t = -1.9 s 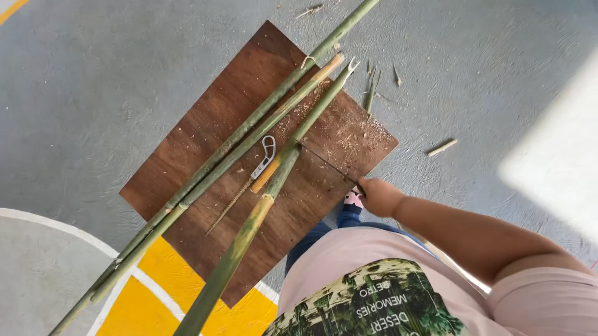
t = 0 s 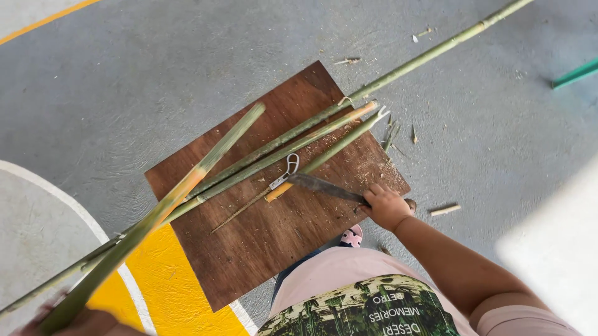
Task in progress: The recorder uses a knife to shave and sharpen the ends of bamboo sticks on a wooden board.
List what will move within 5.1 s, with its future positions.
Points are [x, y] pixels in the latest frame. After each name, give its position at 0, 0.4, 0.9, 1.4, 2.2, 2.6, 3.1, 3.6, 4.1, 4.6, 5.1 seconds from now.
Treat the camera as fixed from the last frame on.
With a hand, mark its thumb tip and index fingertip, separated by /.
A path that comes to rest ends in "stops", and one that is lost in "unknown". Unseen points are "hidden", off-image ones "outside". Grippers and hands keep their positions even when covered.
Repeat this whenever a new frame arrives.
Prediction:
machete with dark blade: [350, 196] [340, 193] [336, 189] stops
green bamboo stick with yellow band: [107, 266] [182, 242] [199, 219] [189, 210] [296, 137] [306, 137] [285, 134] [289, 162] [266, 196] [261, 171] [275, 167]
green bamboo stick with tan end: [229, 182] [229, 182] [229, 182] [235, 177] [247, 168] [236, 178] [234, 188] [245, 192] stops
left hand: [19, 327]/[42, 317] [188, 224]/[187, 228] [197, 203]/[194, 204] [208, 189]/[202, 195] [262, 183]/[250, 167] [256, 180]/[252, 169] [263, 187]/[260, 174] [272, 204]/[271, 189] [256, 224]/[242, 204] [233, 198]/[222, 183] [254, 189]/[250, 177]
right hand: [361, 209]/[367, 200] [354, 205]/[357, 184] outside/[187, 317] [279, 268]/[263, 235] [333, 134]/[336, 122] [353, 143]/[358, 132] [345, 146]/[353, 135] [340, 163]/[343, 151] [317, 181]/[317, 166] [323, 153]/[322, 139] [333, 146]/[335, 125]

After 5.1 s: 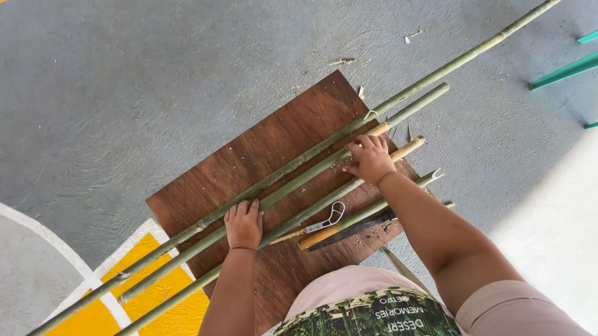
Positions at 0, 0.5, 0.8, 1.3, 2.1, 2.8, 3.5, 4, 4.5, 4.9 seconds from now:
green bamboo stick with yellow band: [285, 190] [291, 194] [268, 215] [269, 220] [270, 217] [289, 202] [281, 202] [265, 212] [279, 216] [279, 216]
green bamboo stick with tan end: [276, 233] [276, 233] [276, 233] [272, 229] [278, 222] [293, 210] [286, 211] [270, 220] [288, 224] [288, 224]
long green bamboo pole with pointed tip: [334, 138] [334, 138] [334, 138] [334, 138] [334, 138] [334, 138] [334, 138] [334, 138] [317, 157] [282, 191]
left hand: [262, 214]/[257, 201] [265, 220]/[260, 207] [243, 242]/[238, 228] [244, 249]/[236, 229] [278, 235]/[267, 213] [291, 221]/[284, 200] [288, 219]/[281, 197] [273, 206]/[262, 190] [232, 220]/[236, 203] [189, 254]/[193, 237]
right hand: [346, 169]/[347, 147] [354, 175]/[355, 152] [404, 137]/[424, 124] [439, 123]/[426, 121] [441, 125]/[424, 128] [450, 119]/[446, 122] [420, 130]/[442, 117] [342, 183]/[342, 162] [341, 180]/[350, 164] [343, 180]/[353, 164]

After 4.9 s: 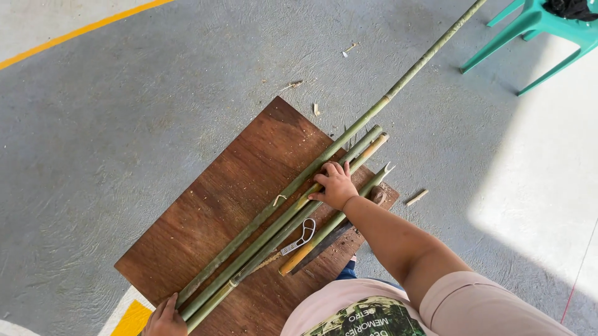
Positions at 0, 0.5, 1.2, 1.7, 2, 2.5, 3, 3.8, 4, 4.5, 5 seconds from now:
long green bamboo pole with pointed tip: [256, 222] [254, 227] [243, 236] [212, 270] [210, 269] [205, 275] [211, 265] [188, 287] [187, 288] [197, 286] [233, 260]
left hand: [174, 313]/[175, 294] [224, 265]/[219, 253] [209, 275]/[207, 263] [173, 317]/[169, 304] [183, 306]/[176, 293] [229, 259]/[210, 246] [229, 252]/[221, 240] [205, 279]/[198, 266] [203, 280]/[198, 267] [212, 272]/[206, 260] [251, 246]/[246, 234]
right hand: [310, 198]/[316, 180] [307, 201]/[314, 182] [316, 196]/[313, 183] [314, 199]/[315, 180] [313, 198]/[314, 179] [308, 206]/[307, 188] [309, 209]/[307, 193] [307, 228]/[300, 196] [308, 227]/[294, 200] [295, 237]/[282, 215] [292, 247]/[277, 225]

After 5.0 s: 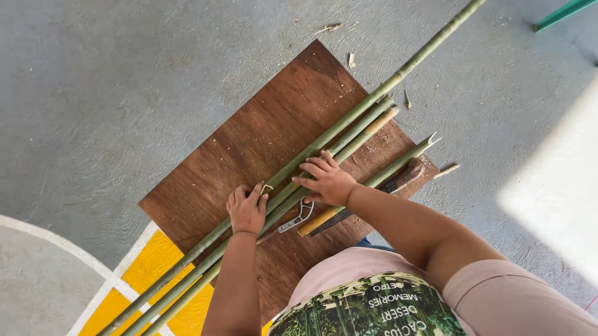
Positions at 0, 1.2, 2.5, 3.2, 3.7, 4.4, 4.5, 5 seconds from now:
small hand saw with white handle: [278, 231] [378, 212] [317, 115] [323, 111] [343, 100] [298, 135] [354, 113] [398, 91]
green bamboo stick with yellow band: [269, 207] [263, 212] [249, 231] [248, 236] [258, 216] [242, 229] stops
green bamboo stick with tan end: [271, 218] [262, 236] [262, 236] [251, 251] [271, 223] [245, 241] stops
long green bamboo pole with pointed tip: [248, 207] [249, 204] [185, 265] [177, 277] [197, 251] stops
left hand: [266, 196]/[262, 184] [264, 196]/[259, 182] [198, 262]/[196, 242] [301, 203]/[287, 179] [260, 220]/[239, 202] [297, 190]/[273, 170] [298, 190]/[275, 169] [305, 195]/[278, 170]
right hand: [306, 203]/[293, 179] [390, 216]/[392, 205] [327, 145]/[337, 131] [330, 145]/[339, 128] [349, 133]/[357, 114] [316, 165]/[320, 146] [358, 141]/[352, 122] [395, 121]/[386, 120]

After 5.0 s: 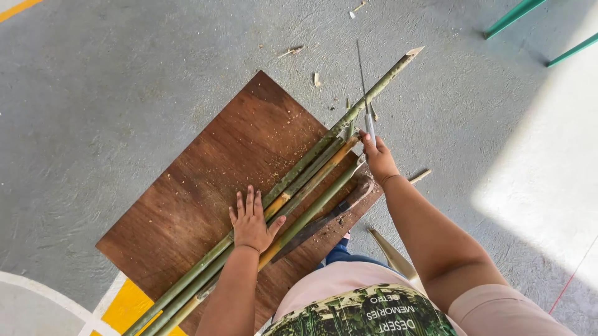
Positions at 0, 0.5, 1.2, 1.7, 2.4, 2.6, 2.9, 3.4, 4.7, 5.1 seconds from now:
small hand saw with white handle: [366, 107] [355, 113] [334, 128] [297, 140] [274, 158] [292, 135] [275, 149] [269, 158] [308, 136] [321, 133]
green bamboo stick with yellow band: [224, 259] [221, 262] [221, 262] [221, 262] [225, 250] [214, 261] [203, 266] [206, 267] [219, 262] [219, 262]
green bamboo stick with tan end: [224, 272] [222, 274] [222, 274] [222, 274] [236, 254] [223, 265] [213, 273] [213, 275] [226, 269] [226, 269]
long green bamboo pole with pointed tip: [182, 285] [177, 289] [177, 289] [175, 288] [177, 283] [164, 296] [154, 302] [154, 305] [173, 290] [189, 283]
short bamboo stick with forked tip: [313, 210] [313, 210] [313, 210] [313, 210] [284, 228] [282, 231] [252, 273] stops
left hand: [284, 216]/[256, 192] [287, 215]/[258, 191] [288, 218]/[260, 193] [281, 218]/[258, 196] [234, 249]/[215, 232] [220, 264]/[200, 246] [205, 272]/[184, 255] [199, 271]/[172, 257] [298, 197]/[276, 180] [329, 161]/[317, 152]
right hand: [366, 136]/[359, 135] [353, 142]/[351, 134] [333, 160]/[343, 139] [310, 170]/[320, 161] [290, 188]/[299, 176] [308, 169]/[318, 157] [295, 180]/[299, 158] [288, 185]/[299, 172] [324, 165]/[333, 152] [334, 160]/[343, 153]

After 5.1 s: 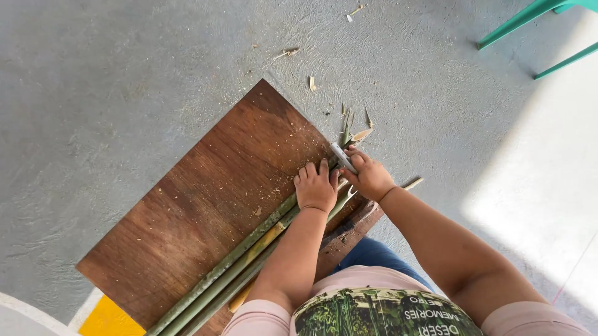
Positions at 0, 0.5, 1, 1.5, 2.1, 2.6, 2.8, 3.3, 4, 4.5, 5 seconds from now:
small hand saw with white handle: [329, 142] [377, 168] [379, 168] [379, 166] [386, 173] [390, 172] [385, 172] [386, 165] [381, 170] [380, 168] [375, 167]
long green bamboo pole with pointed tip: [185, 301] [180, 301] [171, 310] [179, 309] [179, 293] stops
left hand: [337, 172]/[323, 161] [325, 169]/[320, 158] [325, 167]/[316, 161] [343, 152]/[331, 149] stops
right hand: [342, 172]/[351, 164] [401, 195]/[393, 174] [404, 196]/[390, 176] [406, 195]/[393, 173] [415, 206]/[403, 182] [417, 205]/[406, 180] [412, 204]/[400, 180] [409, 197]/[399, 173] [407, 200]/[396, 177] [405, 198]/[394, 175] [399, 199]/[389, 176]

